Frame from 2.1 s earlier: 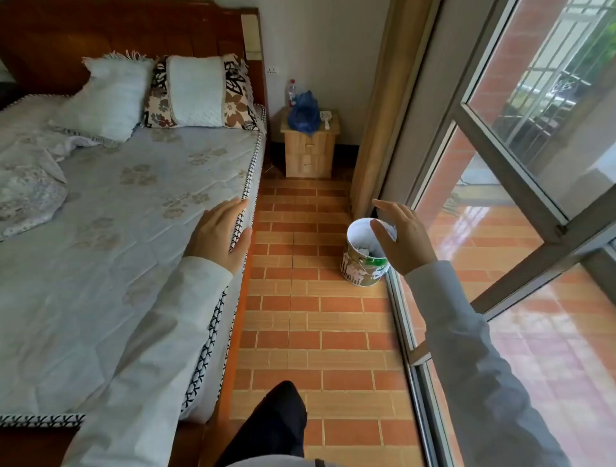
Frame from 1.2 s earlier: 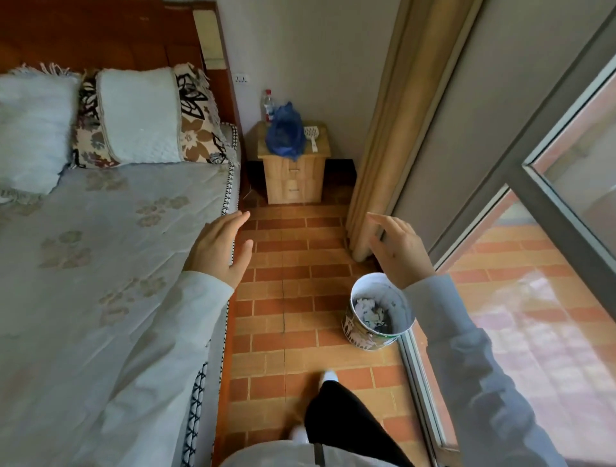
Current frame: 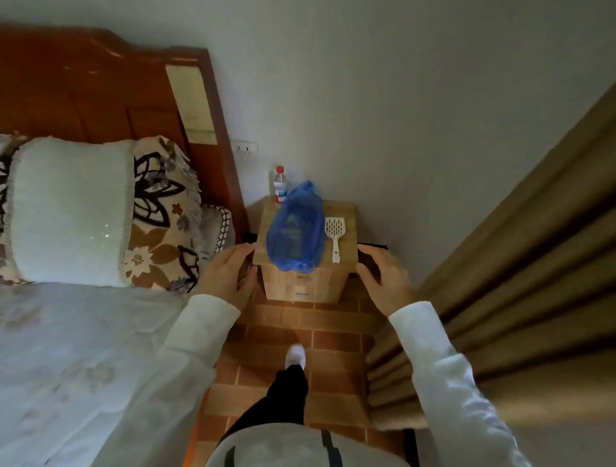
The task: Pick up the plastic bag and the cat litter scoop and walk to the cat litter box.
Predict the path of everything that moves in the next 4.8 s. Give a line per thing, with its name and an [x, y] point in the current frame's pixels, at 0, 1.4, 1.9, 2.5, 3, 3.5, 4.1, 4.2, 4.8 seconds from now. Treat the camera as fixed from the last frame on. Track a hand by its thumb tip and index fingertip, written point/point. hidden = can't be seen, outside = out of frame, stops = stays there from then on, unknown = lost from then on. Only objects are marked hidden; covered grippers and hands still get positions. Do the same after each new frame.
blue plastic bag: [296, 229] [296, 229] [294, 227] [285, 207] [267, 194] [253, 214] [239, 317] [232, 351] outside
white slotted litter scoop: [335, 234] [335, 234] [334, 233] [323, 189] [294, 161] [258, 178] [203, 273] [190, 301] outside
right hand: [359, 264]/[359, 246] [330, 233]/[335, 232] [332, 241]/[338, 241] [326, 195]/[327, 196] [305, 166]/[305, 167] [279, 180]/[279, 181] [238, 267]/[231, 265] [228, 292]/[220, 289] outside

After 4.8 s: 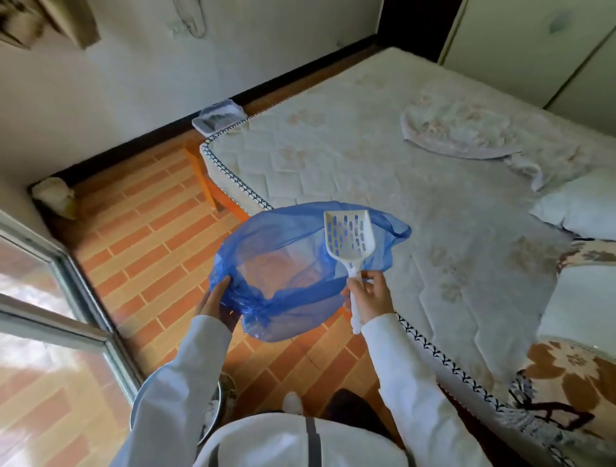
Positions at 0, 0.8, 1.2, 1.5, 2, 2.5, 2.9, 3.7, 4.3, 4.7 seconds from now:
blue plastic bag: [293, 268] [183, 157] [138, 119] [109, 102] [58, 55] [63, 33] [76, 5] outside outside outside
white slotted litter scoop: [350, 251] [227, 130] [179, 95] [151, 80] [109, 38] [104, 19] [115, 4] outside outside outside
left hand: [230, 279]/[232, 272] [140, 182]/[141, 178] [102, 145]/[103, 140] [74, 124]/[76, 120] [34, 69]/[34, 63] [47, 40]/[46, 36] [66, 9]/[66, 10] outside outside outside
right hand: [351, 281]/[355, 276] [236, 151]/[239, 149] [191, 114]/[193, 112] [163, 97]/[165, 95] [120, 55]/[122, 54] [112, 33]/[115, 34] [119, 17]/[122, 16] [147, 4]/[148, 2] outside outside

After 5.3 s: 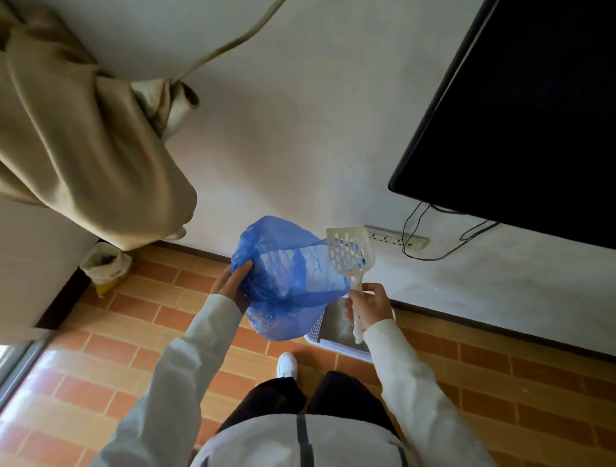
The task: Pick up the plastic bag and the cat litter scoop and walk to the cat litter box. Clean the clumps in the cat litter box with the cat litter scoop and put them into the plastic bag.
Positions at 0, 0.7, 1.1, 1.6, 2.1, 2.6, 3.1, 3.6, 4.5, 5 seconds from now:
blue plastic bag: [287, 277] [296, 284] [287, 287] [283, 306] [277, 310] [270, 312] [281, 315] stops
white slotted litter scoop: [351, 264] [342, 265] [311, 286] [292, 300] [292, 309] [291, 318] [294, 320] [299, 321] [340, 316] [363, 330]
left hand: [256, 259]/[255, 253] [268, 293]/[260, 290] [255, 319]/[254, 313] [261, 330]/[258, 326] [258, 347]/[255, 345] [267, 349]/[262, 347] [274, 353]/[266, 350] [287, 342]/[279, 334] [302, 342]/[300, 327] [309, 333]/[306, 326]
right hand: [352, 291]/[357, 288] [352, 284]/[355, 279] [321, 301]/[321, 297] [301, 310]/[301, 306] [300, 317]/[300, 314] [299, 326]/[299, 323] [303, 329]/[302, 324] [307, 330]/[308, 327] [346, 323]/[347, 322] [370, 334]/[371, 332]

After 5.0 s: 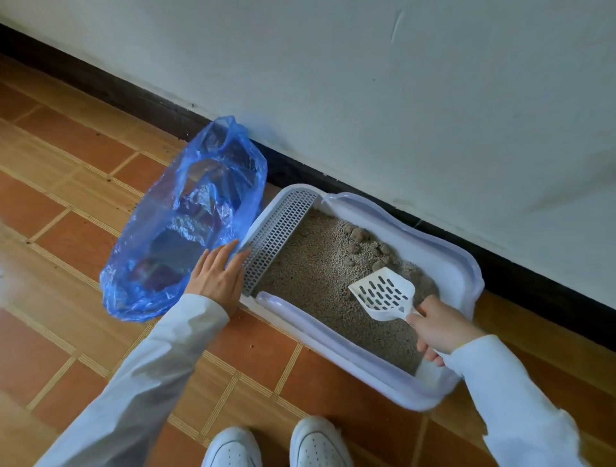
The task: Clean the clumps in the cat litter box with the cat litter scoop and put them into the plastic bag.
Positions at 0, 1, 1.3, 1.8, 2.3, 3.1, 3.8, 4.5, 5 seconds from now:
white slotted litter scoop: [391, 299] [372, 278] [374, 274] [369, 260] [356, 253] [217, 205] [222, 200] [388, 300] [348, 295]
round gray litter clump: hidden hidden hidden hidden [362, 247] [231, 202] [202, 246] stops
left hand: [241, 268]/[243, 256] [256, 269]/[256, 259] [256, 269]/[256, 259] [255, 271]/[254, 259] [248, 270]/[247, 256] [210, 273]/[225, 252] [215, 273]/[232, 256] [244, 268]/[250, 254] [241, 274]/[249, 252]
right hand: [411, 313]/[413, 311] [384, 295]/[383, 299] [389, 299]/[387, 301] [386, 285]/[384, 285] [375, 277]/[372, 276] [239, 218]/[248, 224] [262, 216]/[253, 203] [412, 307]/[415, 326] [364, 300]/[367, 316]

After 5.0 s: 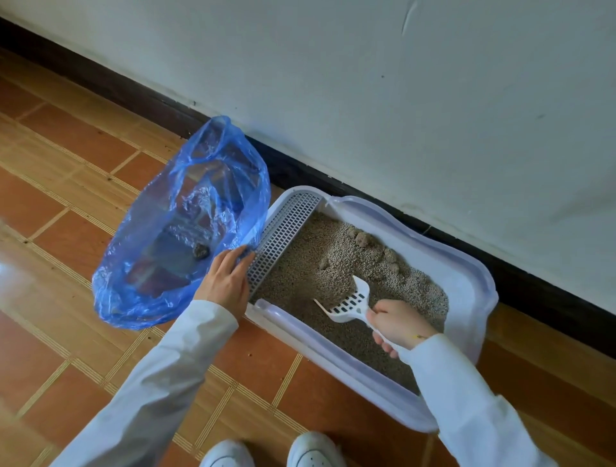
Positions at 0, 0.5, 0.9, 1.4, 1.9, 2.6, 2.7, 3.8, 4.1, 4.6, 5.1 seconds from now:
white slotted litter scoop: [350, 304] [340, 277] [358, 270] [361, 259] [286, 220] [212, 204] [227, 195] [300, 256] [312, 267] [352, 263] [317, 245]
small gray litter clump: hidden hidden hidden [340, 258] [276, 231] [191, 239] [191, 239] hidden hidden hidden hidden
small gray litter clump: hidden hidden hidden hidden hidden hidden hidden hidden hidden [344, 244] [321, 230]
left hand: [240, 280]/[248, 257] [238, 277]/[250, 255] [238, 281]/[250, 254] [235, 282]/[246, 258] [231, 276]/[236, 259] stops
right hand: [367, 311]/[370, 328] [357, 300]/[354, 307] [379, 298]/[375, 303] [378, 287]/[373, 294] [309, 243]/[307, 252] [250, 213]/[242, 201] [263, 211]/[260, 200] [316, 265]/[322, 281] [331, 279]/[330, 293] [374, 285]/[364, 295] [341, 265]/[336, 277]

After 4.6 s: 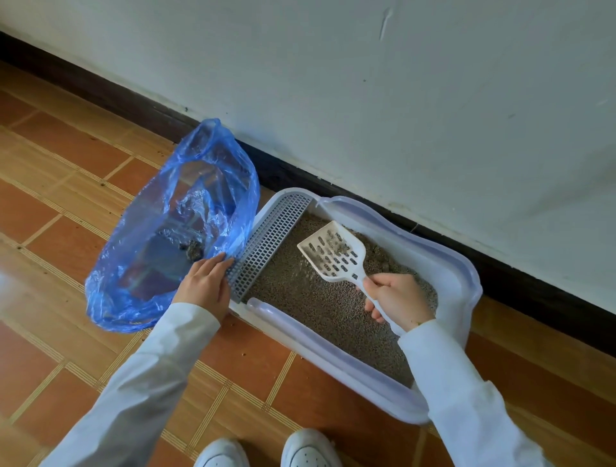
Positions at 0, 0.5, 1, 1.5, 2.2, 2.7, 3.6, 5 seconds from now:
white slotted litter scoop: [341, 260] [307, 243] [215, 211] [261, 217] [401, 303] [377, 280] [358, 270] [208, 207]
small gray litter clump: [333, 243] [310, 229] [199, 225] [194, 254] hidden hidden hidden hidden
bunch of gray litter clumps: hidden hidden hidden hidden [377, 256] [371, 257] [351, 256] [200, 207]
left hand: [222, 281]/[228, 265] [222, 278]/[228, 264] [219, 278]/[228, 265] [221, 277]/[230, 258] [268, 266]/[282, 258] [265, 268]/[276, 262] [256, 269]/[266, 263] [203, 283]/[213, 271]
right hand: [363, 281]/[354, 291] [330, 262]/[325, 274] [241, 222]/[245, 222] [285, 233]/[292, 240] [421, 319]/[419, 331] [391, 293]/[386, 310] [378, 295]/[374, 307] [246, 221]/[236, 206]

